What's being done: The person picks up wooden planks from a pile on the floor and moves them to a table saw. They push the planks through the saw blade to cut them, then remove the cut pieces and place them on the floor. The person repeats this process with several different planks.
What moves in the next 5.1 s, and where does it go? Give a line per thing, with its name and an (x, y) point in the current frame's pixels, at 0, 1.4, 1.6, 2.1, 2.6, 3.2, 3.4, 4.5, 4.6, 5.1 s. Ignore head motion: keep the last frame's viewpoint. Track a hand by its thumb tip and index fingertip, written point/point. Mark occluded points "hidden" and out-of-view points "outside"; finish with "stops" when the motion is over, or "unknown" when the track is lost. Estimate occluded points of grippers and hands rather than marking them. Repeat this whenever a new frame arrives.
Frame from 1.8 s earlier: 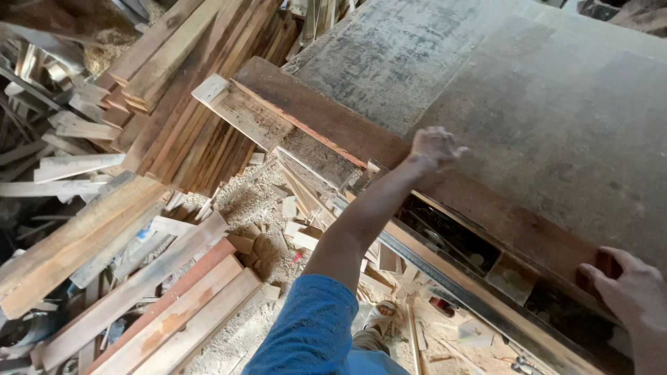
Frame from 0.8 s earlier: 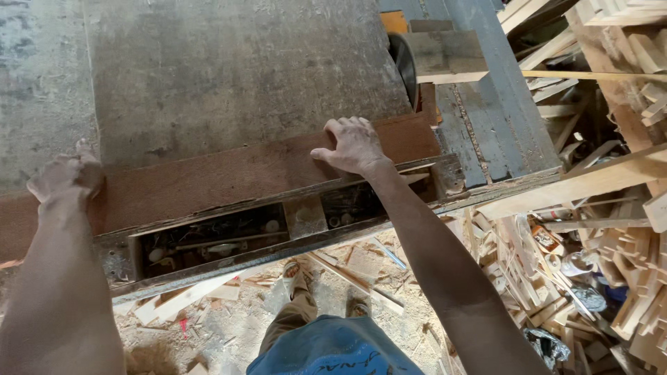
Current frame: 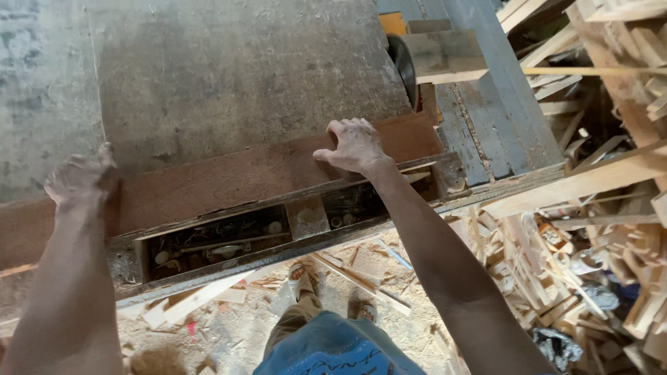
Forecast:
long reddish-brown plank: (146, 200) (202, 174) (174, 164) (163, 151) (150, 144) (144, 134) (143, 131) (134, 111) (132, 108) (135, 123)
wooden sliding saw sled with box fence: (182, 83) (211, 58) (190, 50) (173, 41) (157, 41) (156, 38) (154, 38) (149, 30) (148, 25) (145, 29)
left hand: (109, 149)/(88, 177) (329, 183)/(309, 129) (328, 174)/(307, 121) (328, 158)/(304, 108) (329, 151)/(303, 103) (328, 140)/(301, 94) (327, 137)/(301, 92) (322, 117)/(297, 81) (321, 113)/(296, 77) (335, 125)/(303, 84)
right hand: (315, 160)/(332, 144) (339, 150)/(357, 140) (338, 138)/(357, 132) (333, 123)/(351, 113) (332, 113)/(349, 105) (332, 103)/(347, 96) (331, 101)/(346, 94) (327, 77)/(342, 76) (327, 72)/(340, 71) (342, 86)/(346, 80)

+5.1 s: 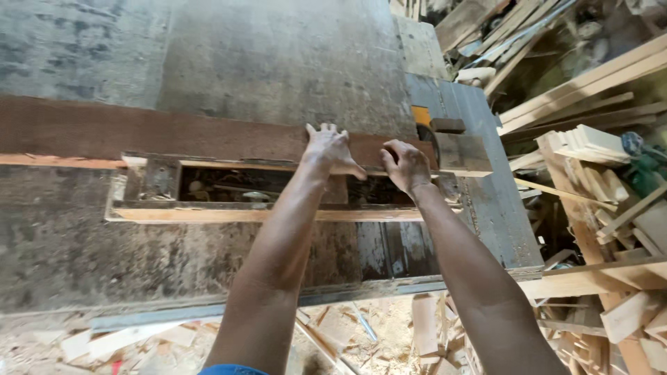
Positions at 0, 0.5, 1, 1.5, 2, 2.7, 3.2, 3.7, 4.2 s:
long reddish-brown plank: (182, 135) (173, 192) (179, 199) (133, 199) (120, 207) (155, 177) (132, 217) (198, 350) (90, 338)
wooden sliding saw sled with box fence: (214, 57) (213, 84) (217, 86) (208, 89) stops
left hand: (370, 187)/(345, 144) (373, 238)/(349, 187) (383, 247)/(359, 189) (217, 180)/(209, 170) (155, 164)/(125, 188) (77, 171)/(64, 156) (66, 282)/(158, 242) outside/(209, 340) outside
right hand: (380, 156)/(382, 151) (384, 200)/(384, 192) (384, 211)/(389, 203) (268, 201)/(283, 178) (228, 220)/(250, 186) (233, 192)/(256, 172) (168, 254)/(254, 220) outside outside

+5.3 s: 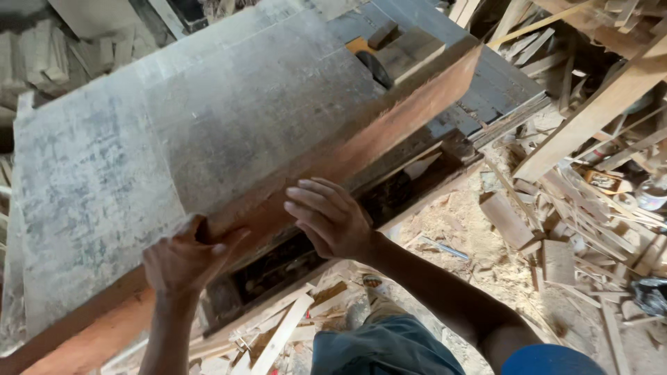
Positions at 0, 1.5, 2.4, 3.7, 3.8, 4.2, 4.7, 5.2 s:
long reddish-brown plank: (261, 214) (248, 247) (201, 283) (228, 251) (235, 244) (237, 238) (233, 215) (220, 202)
wooden sliding saw sled with box fence: (198, 141) (198, 141) (198, 141) (198, 141) (198, 141) (253, 135) (249, 115) (234, 110)
left hand: (247, 234)/(208, 231) (195, 246)/(183, 258) (153, 269)/(163, 285) (360, 221)/(322, 181) (367, 214)/(328, 179) (363, 204)/(327, 179) (347, 186)/(317, 164) (337, 173)/(312, 156)
right hand: (299, 229)/(284, 212) (308, 199)/(318, 183) (284, 220)/(296, 201) (358, 209)/(361, 177) (364, 213)/(367, 179) (366, 210)/(367, 179) (353, 190)/(353, 163) (344, 176)/(344, 150)

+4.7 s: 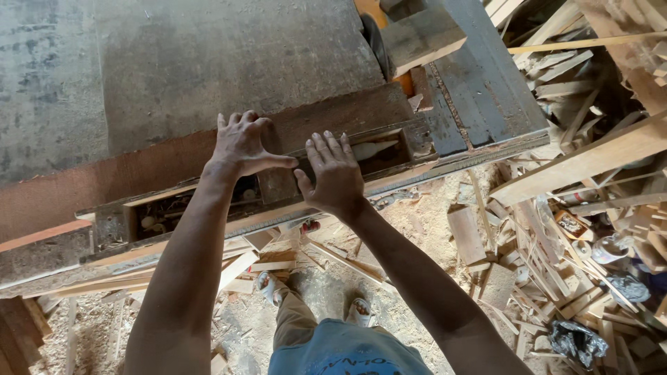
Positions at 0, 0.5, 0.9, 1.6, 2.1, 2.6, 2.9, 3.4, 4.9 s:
long reddish-brown plank: (151, 169) (143, 148) (138, 144) (140, 126) (133, 116) (127, 106) (130, 95) (129, 103) (154, 158)
wooden sliding saw sled with box fence: (156, 63) (152, 56) (148, 56) (145, 47) (138, 46) (132, 39) (131, 23) (124, 26) (96, 58)
left hand: (297, 171)/(273, 134) (292, 152)/(272, 123) (291, 142)/(270, 118) (288, 128)/(269, 110) (286, 117)/(267, 101) (285, 101)/(260, 94) (285, 92)/(259, 70) (290, 99)/(263, 67) (134, 125)/(129, 139)
right hand: (299, 179)/(308, 148) (295, 159)/(303, 129) (294, 147)/(301, 120) (291, 131)/(297, 105) (290, 122)/(296, 95) (291, 104)/(297, 82) (292, 96)/(296, 72) (293, 98)/(303, 79) (304, 128)/(323, 136)

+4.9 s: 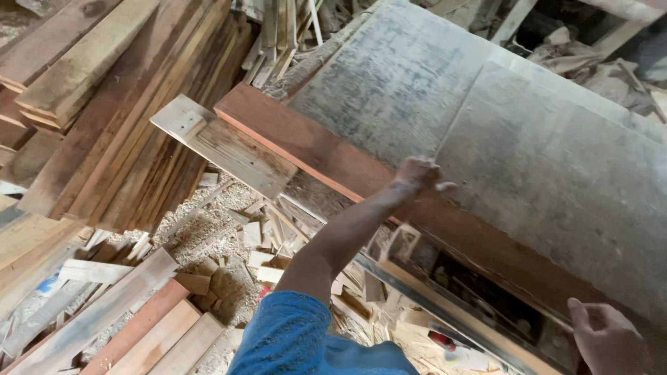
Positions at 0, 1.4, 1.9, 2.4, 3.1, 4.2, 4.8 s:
long reddish-brown plank: (427, 208) (348, 257) (320, 348) outside outside outside outside
left hand: (461, 192)/(432, 187) (312, 299)/(292, 311) outside outside outside outside outside
right hand: (575, 307)/(580, 324) (512, 295)/(482, 259) (389, 340)/(415, 314) unknown

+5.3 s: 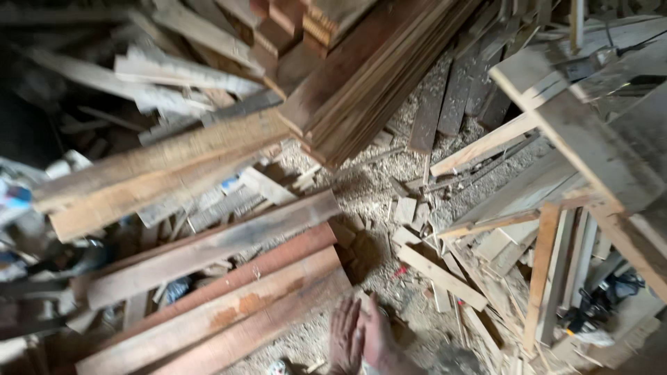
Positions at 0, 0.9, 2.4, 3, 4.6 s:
left hand: (360, 339)/(355, 306) (343, 192)/(320, 173) (352, 26)/outside (329, 99)/(281, 63) outside
right hand: (375, 308)/(353, 308) (538, 156)/(581, 128) (552, 171)/(600, 130) (330, 38)/(344, 71) outside

